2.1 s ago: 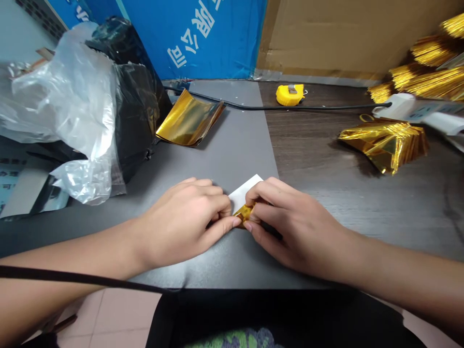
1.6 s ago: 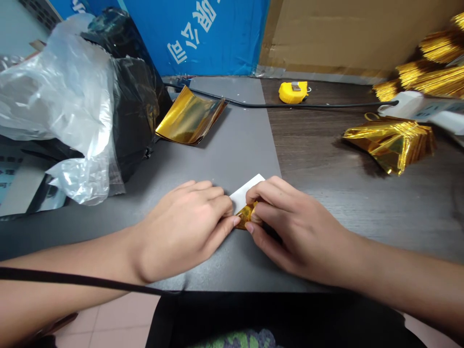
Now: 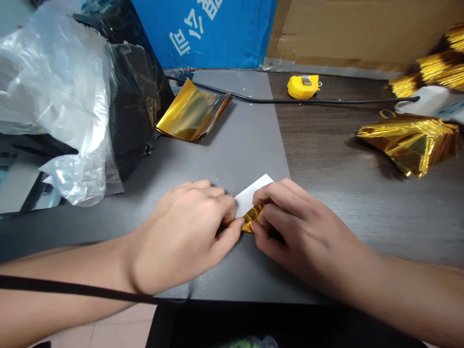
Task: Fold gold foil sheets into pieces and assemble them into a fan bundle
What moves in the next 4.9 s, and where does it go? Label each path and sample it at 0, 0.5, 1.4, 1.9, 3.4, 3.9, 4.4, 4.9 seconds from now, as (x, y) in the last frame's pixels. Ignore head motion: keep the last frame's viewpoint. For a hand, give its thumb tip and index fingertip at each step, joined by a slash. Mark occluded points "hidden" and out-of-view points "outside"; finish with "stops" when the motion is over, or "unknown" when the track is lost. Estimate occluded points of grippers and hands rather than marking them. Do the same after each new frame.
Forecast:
folded gold foil sheet with white backing: (249, 206) (248, 206) (247, 208) (247, 209) (260, 208) stops
left hand: (240, 217)/(221, 230) (239, 218)/(220, 230) (226, 225)/(224, 224) (234, 243)/(232, 227) (246, 259)/(242, 240) (243, 261)/(254, 239) (244, 264)/(250, 243) (243, 265)/(236, 248)
right hand: (258, 216)/(266, 236) (258, 217)/(264, 233) (257, 219)/(254, 229) (256, 220)/(252, 229) (278, 244)/(257, 237) (283, 248)/(273, 252) (281, 250)/(265, 249) (282, 253)/(274, 252)

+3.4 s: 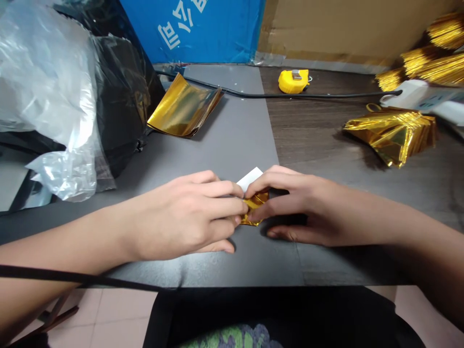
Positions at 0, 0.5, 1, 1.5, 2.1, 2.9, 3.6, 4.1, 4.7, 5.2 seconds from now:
folded gold foil sheet with white backing: (251, 200) (253, 201) (252, 201) (252, 202) (249, 198) (248, 205) (250, 207) (252, 218) (235, 231) (239, 229)
left hand: (237, 248)/(234, 231) (234, 250)/(246, 229) (235, 253)/(241, 234) (234, 254)/(228, 239) (231, 276)/(235, 240) (233, 286)/(250, 248) (236, 291)/(259, 248) (233, 230)/(241, 219) (254, 286)/(232, 285) (254, 278)/(232, 272)
right hand: (267, 233)/(248, 227) (272, 236)/(263, 241) (269, 238)/(256, 238) (270, 241)/(263, 241) (272, 234)/(259, 228) (267, 226)/(254, 226) (257, 232)/(247, 211) (263, 221)/(242, 212) (257, 265)/(228, 235) (256, 262)/(234, 233)

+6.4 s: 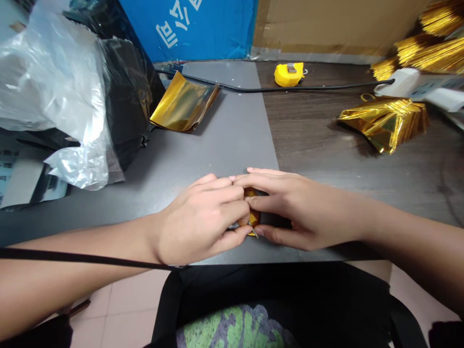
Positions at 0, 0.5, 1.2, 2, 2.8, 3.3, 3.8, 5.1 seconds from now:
folded gold foil sheet with white backing: (245, 209) (245, 209) (246, 208) (246, 213) (238, 204) (251, 205) (251, 203) (251, 200)
left hand: (250, 223)/(237, 226) (249, 223)/(238, 223) (252, 226)/(242, 222) (249, 223)/(235, 226) (222, 178)/(222, 178) (246, 242)/(257, 221) (251, 250)/(262, 225) (248, 236)/(253, 227)
right hand: (257, 230)/(244, 222) (253, 232)/(241, 221) (248, 238)/(235, 217) (250, 236)/(230, 205) (258, 227)/(225, 196) (267, 224)/(234, 186) (267, 223)/(232, 190) (259, 211)/(228, 179)

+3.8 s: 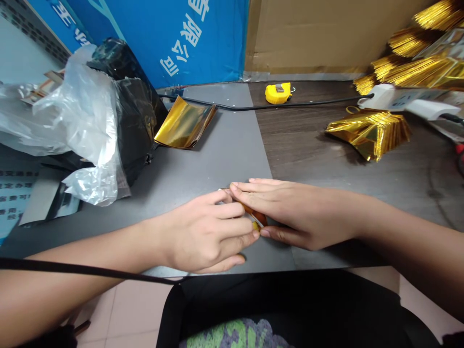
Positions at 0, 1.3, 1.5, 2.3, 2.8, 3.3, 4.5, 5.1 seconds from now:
folded gold foil sheet with white backing: (247, 214) (247, 211) (246, 211) (239, 206) stops
left hand: (247, 259)/(259, 234) (245, 245)/(250, 236) (244, 244)/(246, 239) (246, 245)/(260, 234) (247, 247)/(261, 234) (245, 250)/(259, 237) (246, 250)/(261, 233) (245, 254)/(261, 233)
right hand: (263, 233)/(230, 201) (254, 221)/(225, 191) (254, 223)/(227, 199) (254, 225)/(238, 222) (256, 221)/(238, 218) (262, 224)/(254, 224) unknown

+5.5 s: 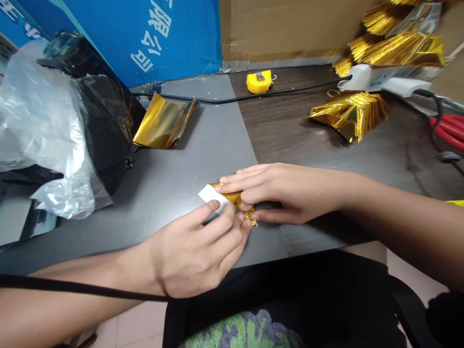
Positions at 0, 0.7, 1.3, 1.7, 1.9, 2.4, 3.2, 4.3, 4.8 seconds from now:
folded gold foil sheet with white backing: (229, 201) (230, 200) (230, 201) (229, 201) (229, 201) (232, 203) (235, 197) (251, 198) (253, 200)
left hand: (235, 248)/(251, 226) (238, 244)/(255, 228) (240, 243)/(254, 229) (241, 245)/(251, 230) (241, 243)/(244, 233) (233, 240)/(230, 241) (218, 192)/(229, 191) (254, 203)/(256, 188) (257, 203)/(256, 186)
right hand: (251, 219)/(245, 221) (252, 218)/(246, 221) (251, 218)/(237, 220) (252, 220)/(235, 219) (250, 226)/(227, 215) (248, 228)/(229, 217) (258, 208)/(253, 205) (253, 171)/(262, 158) (264, 175)/(268, 168)

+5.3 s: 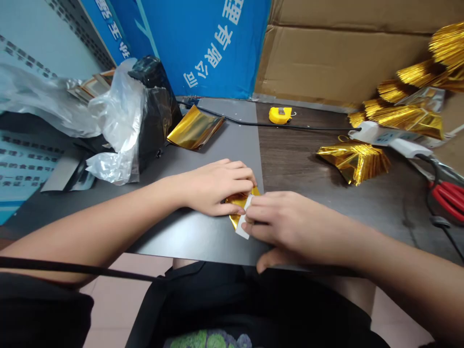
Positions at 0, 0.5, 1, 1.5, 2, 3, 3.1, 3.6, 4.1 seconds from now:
folded gold foil sheet with white backing: (242, 210) (240, 230) (237, 214) (237, 214) (237, 215) (238, 217) (238, 217) stops
left hand: (244, 209)/(246, 200) (247, 226)/(245, 215) (238, 227)/(246, 202) (239, 227)/(246, 202) (238, 228)/(245, 203) (241, 231)/(244, 207) (242, 232)/(243, 206) (243, 237)/(245, 206) (242, 237)/(246, 206)
right hand: (252, 271)/(253, 236) (246, 257)/(268, 260) (242, 233)/(244, 232) (241, 230)/(245, 230) (242, 231)/(244, 233) (244, 234)/(256, 238) (245, 236)/(257, 238) (264, 241)/(261, 237) (252, 228)/(260, 222)

